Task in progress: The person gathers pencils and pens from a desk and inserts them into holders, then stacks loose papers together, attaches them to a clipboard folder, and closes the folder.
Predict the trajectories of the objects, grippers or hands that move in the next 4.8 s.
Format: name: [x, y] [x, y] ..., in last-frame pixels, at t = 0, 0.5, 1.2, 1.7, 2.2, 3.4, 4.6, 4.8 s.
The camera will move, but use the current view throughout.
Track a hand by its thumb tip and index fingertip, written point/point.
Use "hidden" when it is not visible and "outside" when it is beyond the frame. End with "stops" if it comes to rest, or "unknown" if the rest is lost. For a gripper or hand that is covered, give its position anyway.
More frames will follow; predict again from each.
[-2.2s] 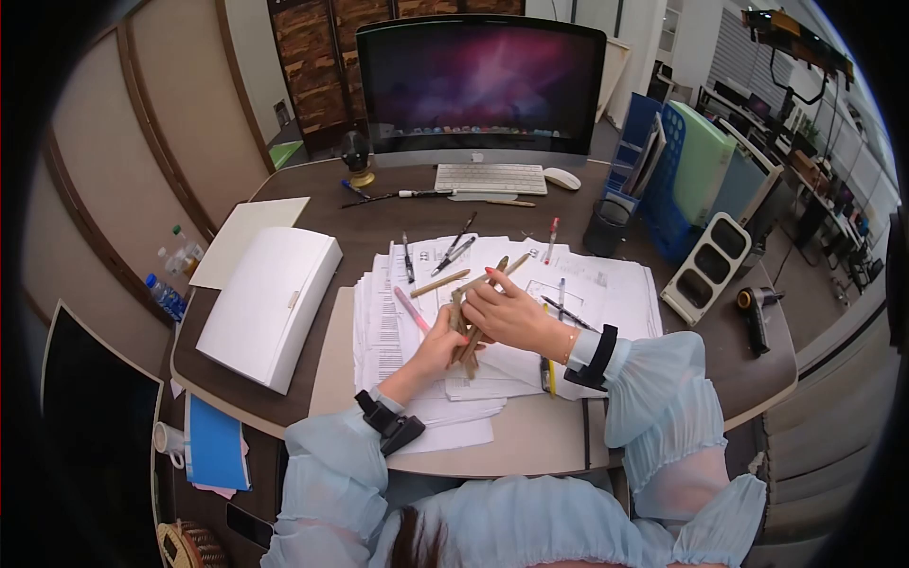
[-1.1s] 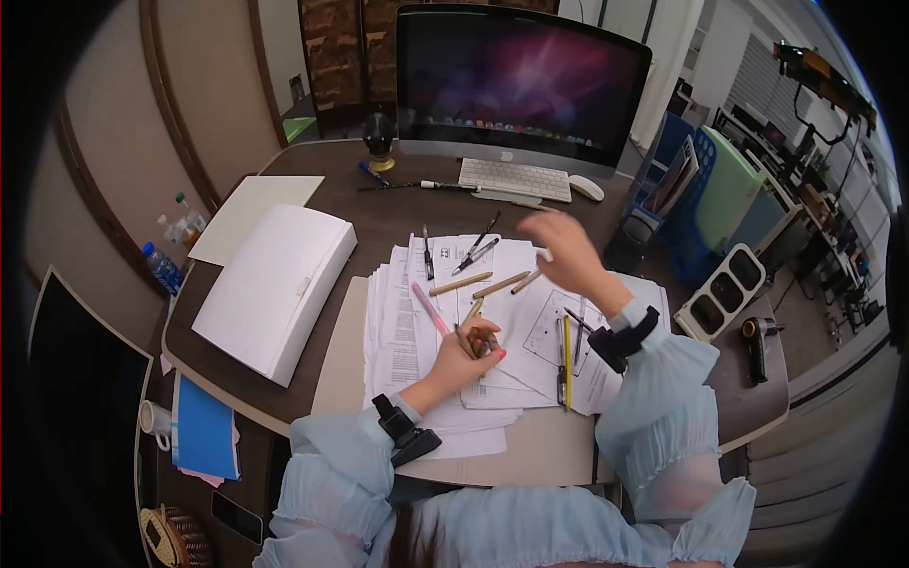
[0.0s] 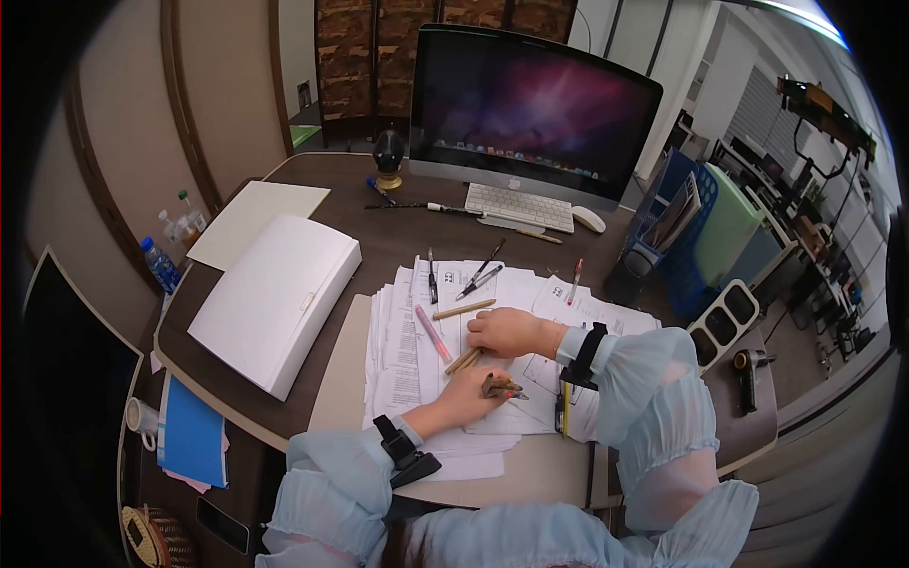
bundle of brown pencils: [500, 386] [499, 385] [474, 353] [473, 362] [470, 350] [494, 356] [473, 360] [474, 364]
bunch of brown colored pencils: hidden hidden hidden hidden hidden hidden [716, 302] [765, 294]
brown pencil: [464, 358] [459, 338] hidden hidden hidden hidden hidden hidden
left hand: [506, 398]/[508, 389] [506, 395]/[508, 384] [490, 354]/[482, 351] [497, 370]/[491, 355] [478, 346]/[480, 343] [505, 379]/[504, 358] [498, 366]/[500, 367] [500, 366]/[501, 367]
right hand: [490, 351]/[484, 342] [482, 320]/[478, 312] [507, 354]/[508, 350] [504, 347]/[483, 335] [484, 420]/[454, 402] [498, 360]/[489, 349] [728, 290]/[726, 282] [763, 287]/[761, 281]

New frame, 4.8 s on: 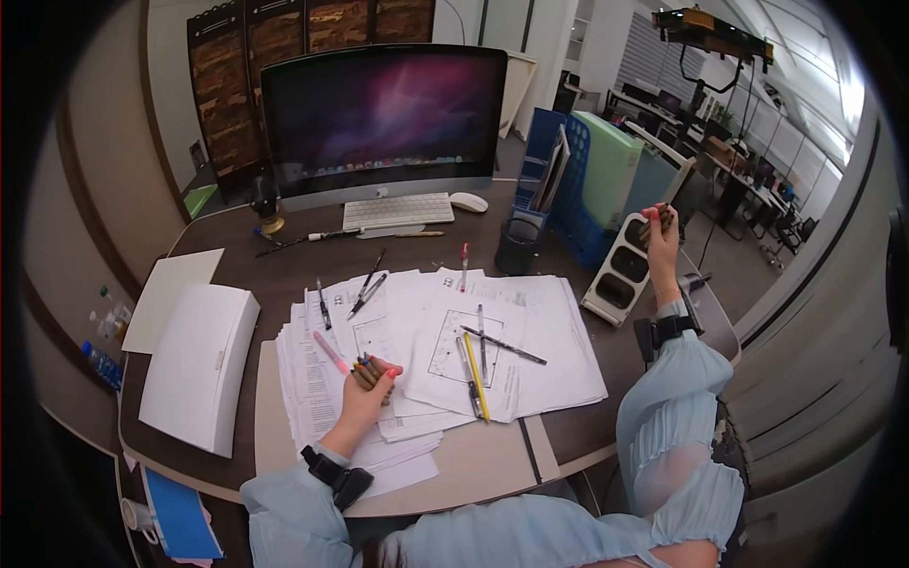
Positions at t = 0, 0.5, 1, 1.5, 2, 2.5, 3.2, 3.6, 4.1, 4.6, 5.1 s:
bundle of brown pencils: [369, 376] [368, 375] [378, 376] [374, 374] [368, 383] [366, 378] [379, 390] [578, 276] [610, 287] stops
bunch of brown colored pencils: [660, 219] [641, 233] stops
small bunch of brown pencils: hidden hidden hidden [387, 351] [628, 245] [628, 263] stops
yellow pen: [477, 376] [477, 376] [477, 376] [477, 376] [477, 376] [477, 376] [477, 376] [477, 376] [477, 376] [477, 376] [466, 262]
black pen: [504, 345] [504, 345] [504, 345] [504, 345] [504, 345] [504, 345] [504, 345] [504, 345] [504, 345] [484, 361] hidden
clear blue pen: [481, 338] [481, 338] [481, 338] [481, 338] [481, 338] [481, 338] [481, 338] [481, 338] [481, 338] [481, 338] [451, 237]
clear pen with black grip: [469, 379] [469, 379] [469, 379] [469, 379] [469, 379] [469, 379] [469, 379] [469, 379] [469, 379] [469, 379] [467, 268]
left hand: [393, 372]/[397, 372] [392, 369]/[395, 371] [402, 383]/[401, 376] [395, 377]/[398, 367] [393, 373]/[397, 370] [390, 371]/[391, 368] [403, 393]/[395, 380] [405, 388]/[402, 377] [401, 383]/[400, 376] stops
right hand: [657, 212]/[654, 207] [636, 233]/[640, 228] [397, 375]/[376, 351] [386, 361]/[372, 358] [620, 246]/[618, 242] [626, 280]/[629, 260] [376, 401]/[371, 387] [589, 273]/[591, 271] [606, 309]/[609, 287] [464, 372]/[456, 321] [455, 263]/[457, 255]

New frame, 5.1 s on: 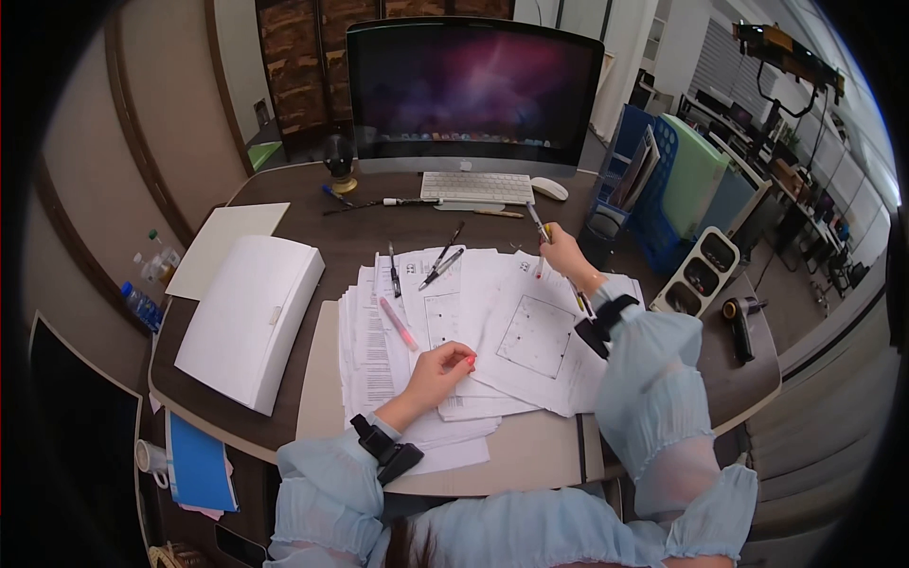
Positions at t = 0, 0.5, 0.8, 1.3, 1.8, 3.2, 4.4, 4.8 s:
pink pen: [398, 324] [398, 324] [398, 324] [398, 324] [398, 324] [473, 301] [623, 196] hidden
gray and black pen: [442, 267] [442, 267] [442, 267] [425, 246] hidden hidden hidden hidden
yellow pen: [554, 248] [530, 226] [447, 239] [412, 235] [377, 258] [503, 288] [655, 183] hidden
clear blue pen: [538, 222] [527, 216] [447, 229] [411, 223] [373, 254] hidden hidden hidden
left hand: [469, 362]/[472, 358] [471, 362]/[473, 358] [473, 365]/[476, 360] [472, 367]/[476, 360] [470, 368]/[471, 353] [476, 370]/[444, 314] [470, 361]/[457, 325] [468, 358]/[466, 341]
right hand: [538, 248]/[540, 240] [530, 234]/[538, 231] [450, 250]/[458, 251] [422, 248]/[429, 234] [393, 274]/[398, 258] [478, 309]/[498, 266] [630, 172]/[631, 178] [607, 199]/[616, 193]

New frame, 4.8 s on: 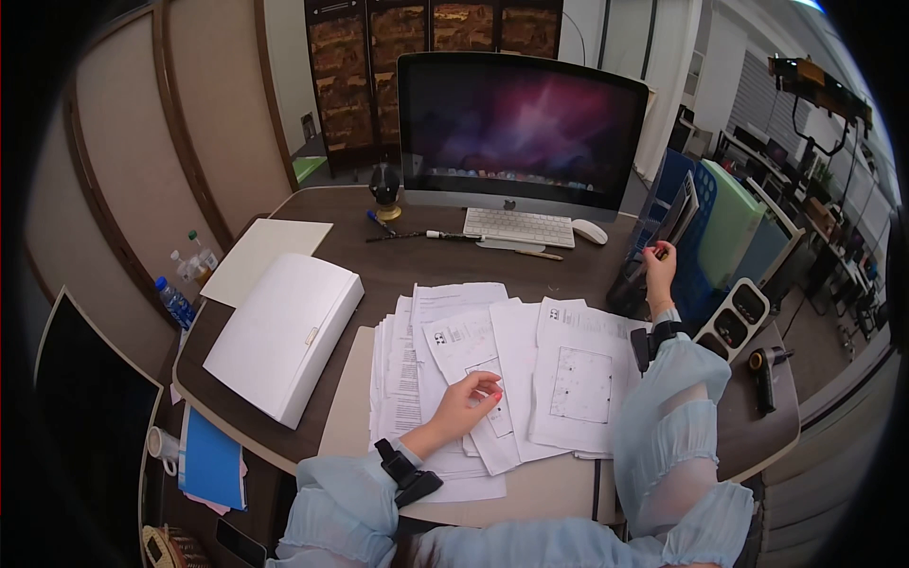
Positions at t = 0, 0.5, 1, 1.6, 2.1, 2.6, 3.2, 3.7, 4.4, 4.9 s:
black marker with white cap: [450, 236] [450, 236] [444, 234] [371, 232] [377, 246] [532, 355] [669, 240] [651, 267] stops
blue-capped marker: [382, 223] [382, 223] [382, 223] [382, 223] [366, 244] [526, 334] [661, 234] [658, 270] stops
slim black patterned pen: [395, 237] [395, 237] [395, 237] [400, 235] [399, 246] [519, 348] hidden hidden hidden hidden
brown pencil: [540, 254] [540, 254] [540, 254] [540, 254] [540, 254] [540, 254] [540, 254] [540, 254] [536, 260] [741, 341]
left hand: [498, 398]/[497, 380] [497, 395]/[498, 382] [499, 404]/[502, 394] [502, 422]/[501, 410] [492, 402]/[494, 395] [488, 396]/[491, 391] stops
right hand: [645, 248]/[654, 241] [501, 223]/[499, 204] [452, 235]/[449, 225] [379, 235]/[377, 226] [385, 247]/[384, 242] [511, 337]/[515, 332] [658, 222]/[655, 229] [592, 231]/[591, 220] [558, 263]/[558, 262] [746, 358]/[750, 355]

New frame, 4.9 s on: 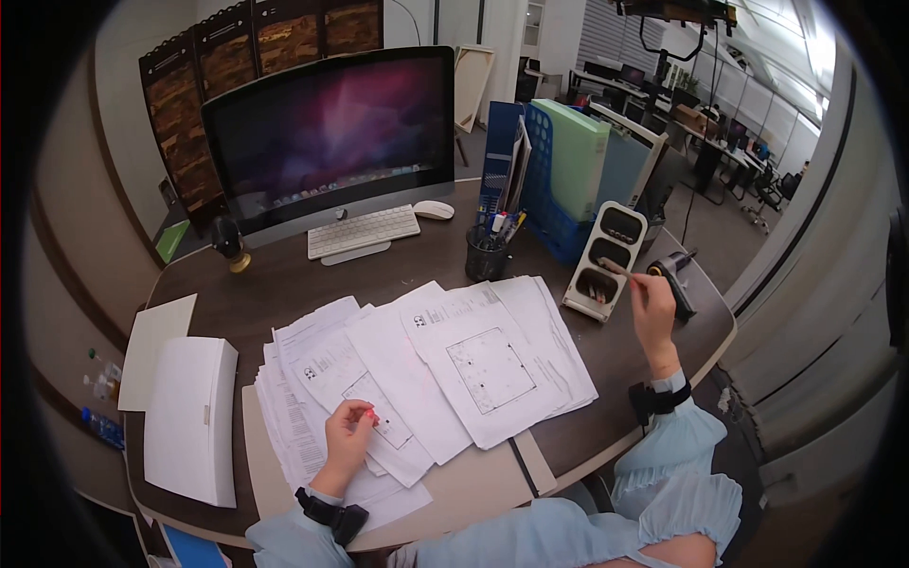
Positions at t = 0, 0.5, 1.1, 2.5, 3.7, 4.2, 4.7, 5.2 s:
brown pencil: [618, 270] [609, 289] [594, 293] hidden hidden hidden hidden hidden
thick stack of white papers: [490, 362] [490, 362] [489, 366] [495, 320] [512, 289] [524, 299] [455, 370] [468, 373]
floor plan sheets: [362, 398] [362, 398] [362, 398] [362, 398] [366, 396] [373, 389] [260, 334] [440, 366]
right hand: [631, 284]/[634, 279] [624, 297]/[628, 294] [536, 330]/[538, 303] [574, 307]/[565, 290] [545, 313]/[522, 302] [529, 332]/[508, 320] [501, 356]/[490, 339] [501, 341]/[486, 342]

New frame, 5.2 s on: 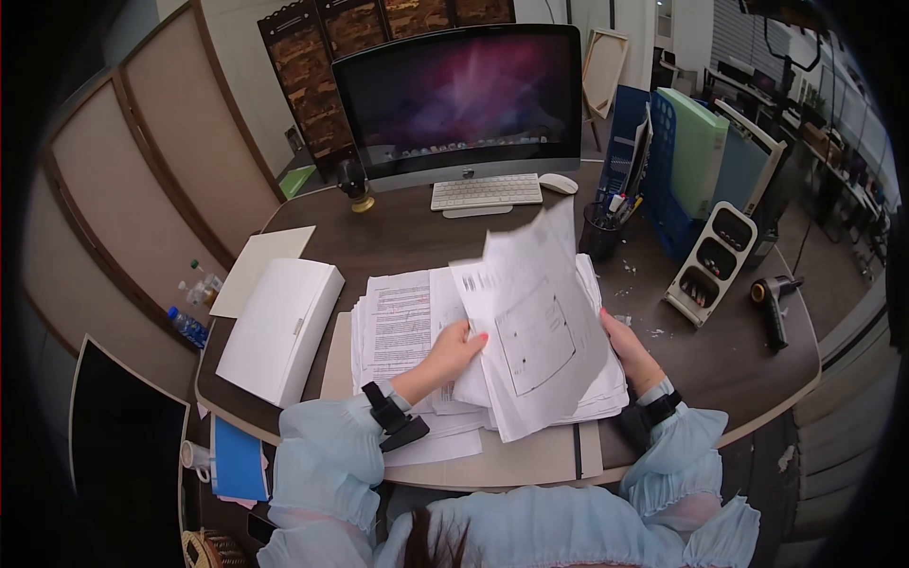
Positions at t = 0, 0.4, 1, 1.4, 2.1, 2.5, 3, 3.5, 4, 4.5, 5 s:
thick stack of white papers: [557, 341] [539, 343] [502, 337] [507, 332] [517, 276] [518, 271] [521, 274] [524, 269] [537, 273] [562, 262] [511, 306]
floor plan sheets: [533, 329] [534, 348] [493, 343] [502, 338] [512, 297] [515, 298] [520, 306] [520, 299] [526, 305] [560, 286] [510, 312]
left hand: [485, 332]/[485, 331] [473, 321]/[471, 338] [435, 324]/[441, 324] [471, 333]/[472, 321] [465, 278]/[457, 260] [471, 273]/[458, 255] [477, 275]/[443, 242] [460, 265]/[458, 253] [468, 279]/[473, 267] [422, 304]/[426, 293] [362, 359]/[349, 352]
right hand: [596, 318]/[582, 316] [581, 340]/[578, 322] [538, 327]/[546, 300] [546, 320]/[553, 286] [566, 274]/[570, 255] [570, 270]/[572, 254] [572, 281]/[577, 255] [580, 268]/[578, 257] [584, 279]/[580, 268] [592, 292]/[583, 282] [547, 323]/[537, 318]

